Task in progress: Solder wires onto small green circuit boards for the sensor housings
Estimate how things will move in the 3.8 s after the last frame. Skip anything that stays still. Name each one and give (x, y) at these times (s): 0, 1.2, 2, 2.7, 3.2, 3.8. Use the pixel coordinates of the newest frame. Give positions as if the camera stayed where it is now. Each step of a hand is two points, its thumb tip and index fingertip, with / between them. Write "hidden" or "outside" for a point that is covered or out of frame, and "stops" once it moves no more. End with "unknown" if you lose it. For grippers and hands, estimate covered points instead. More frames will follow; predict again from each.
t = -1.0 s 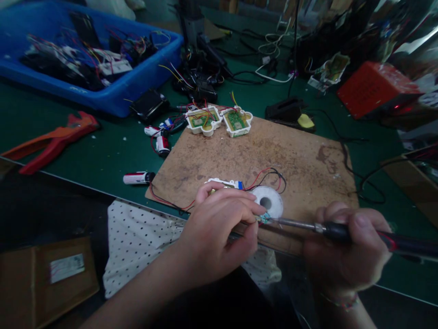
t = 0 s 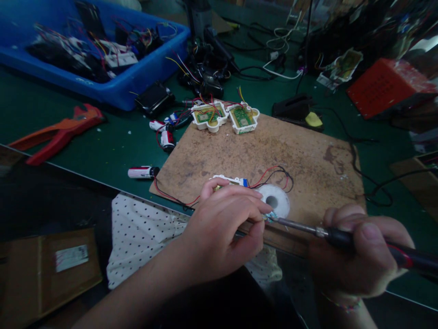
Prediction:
black and red soldering iron: (349, 240) (350, 244) (356, 244) (360, 240) outside (381, 71)
left hand: (257, 219)/(262, 227) (257, 220)/(261, 227) (257, 220)/(259, 229) (257, 218)/(260, 228) (252, 216)/(262, 226) (245, 216)/(255, 222)
right hand: (358, 230)/(352, 239) (360, 232)/(356, 243) (365, 232)/(359, 245) (375, 228)/(365, 240) outside/(419, 123) (351, 64)/(348, 74)

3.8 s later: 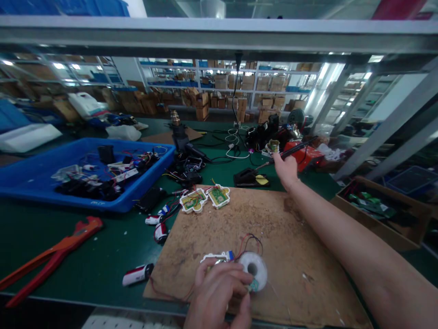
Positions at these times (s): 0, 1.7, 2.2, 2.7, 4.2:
black and red soldering iron: (286, 154) (277, 167) stops
small green circuit board: (253, 285) hidden hidden (229, 225) (240, 216)
white sensor housing with green board: (216, 260) (214, 242) (211, 232) (209, 223) (224, 241)
left hand: (236, 293)/(244, 297) (227, 225)/(222, 221) unknown
right hand: (269, 155)/(272, 157) outside (395, 209)/(403, 204) (385, 210)/(384, 206) (260, 198)/(247, 198)

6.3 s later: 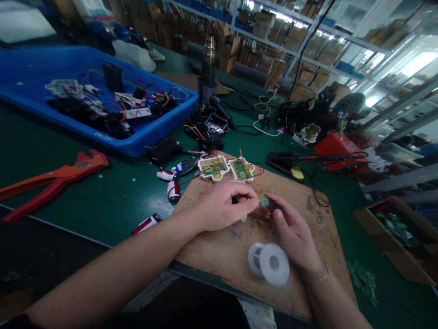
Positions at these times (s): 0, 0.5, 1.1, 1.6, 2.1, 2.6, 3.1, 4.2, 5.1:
small green circuit board: (264, 201) (265, 201) (266, 203) (266, 203) (264, 203) (263, 205) (261, 206) (261, 208) (264, 211)
left hand: (257, 202)/(256, 211) (257, 202)/(257, 209) (260, 204)/(258, 212) (261, 204)/(257, 213) (258, 207)/(255, 216) (253, 210)/(253, 218) (252, 210)/(252, 219) (255, 209)/(251, 217) (259, 211)/(253, 219)
right hand: (273, 211)/(266, 196) (276, 203)/(270, 198) (276, 207)/(268, 197) (273, 208)/(268, 196) (271, 209)/(267, 197) (268, 211)/(267, 199) (264, 214)/(269, 201) (261, 218)/(264, 202) (266, 220)/(264, 205)

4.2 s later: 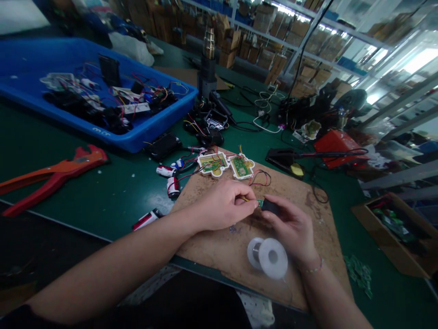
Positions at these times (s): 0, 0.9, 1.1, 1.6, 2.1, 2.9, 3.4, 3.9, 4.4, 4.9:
small green circuit board: (261, 204) (263, 206) (258, 205) (262, 207) (260, 207) hidden hidden hidden hidden (278, 211)
black heat-shrink sleeve: (270, 207) (272, 208) (267, 207) (270, 209) (269, 209) (268, 209) (277, 205) (278, 206) (274, 209) (249, 209)
left hand: (255, 205)/(250, 212) (258, 206)/(252, 214) (254, 206)/(249, 214) (256, 206)/(251, 214) (257, 207)/(250, 215) (260, 206)/(252, 217) (261, 206)/(263, 211) (257, 212)/(256, 213) (252, 216)/(249, 208) (258, 215)/(261, 201)
right hand: (261, 213)/(263, 198) (265, 215)/(264, 200) (261, 215)/(260, 200) (262, 215)/(261, 201) (262, 214)/(260, 201) (258, 217)/(260, 198) (271, 211)/(267, 198) (268, 210)/(261, 199) (263, 214)/(256, 209) (244, 220)/(243, 221)

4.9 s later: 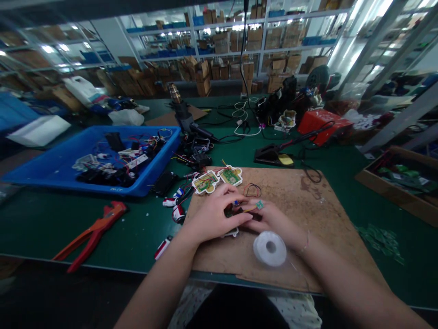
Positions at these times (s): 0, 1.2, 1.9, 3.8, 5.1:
small green circuit board: (259, 205) hidden hidden (270, 251) (270, 251)
white sensor housing with green board: (231, 230) (353, 133) (283, 223) stops
black heat-shrink sleeve: (236, 211) (378, 80) (278, 226) stops
white and red battery: (163, 248) (307, 195) (312, 187) stops
right hand: (240, 222)/(240, 223) (349, 151)/(355, 105) (302, 257)/(292, 235) (256, 328)/(247, 318) (196, 269)/(196, 272)

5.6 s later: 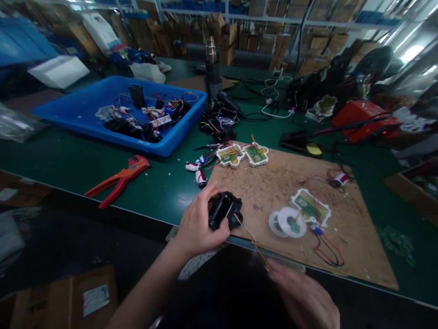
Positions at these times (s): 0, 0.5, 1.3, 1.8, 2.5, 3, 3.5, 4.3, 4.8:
black and red soldering iron: (335, 130) (335, 130) (410, 122) (382, 162) (334, 229) (328, 228) (329, 228) (329, 228) (348, 230)
black housing with yellow wires: (225, 211) (226, 208) (229, 204) (229, 204) (229, 204) (229, 204) (235, 198) (241, 199) (243, 197)
left hand: (222, 219)/(216, 182) (233, 215)/(228, 181) (243, 245)/(260, 240) (263, 247)/(274, 249) (285, 235)/(290, 240) (288, 233)/(292, 239) (289, 233)/(293, 232) (288, 240)/(290, 243) (284, 235)/(289, 239)
right hand: (281, 289)/(274, 281) (422, 221)/(409, 210) (404, 112)/(393, 119) unknown

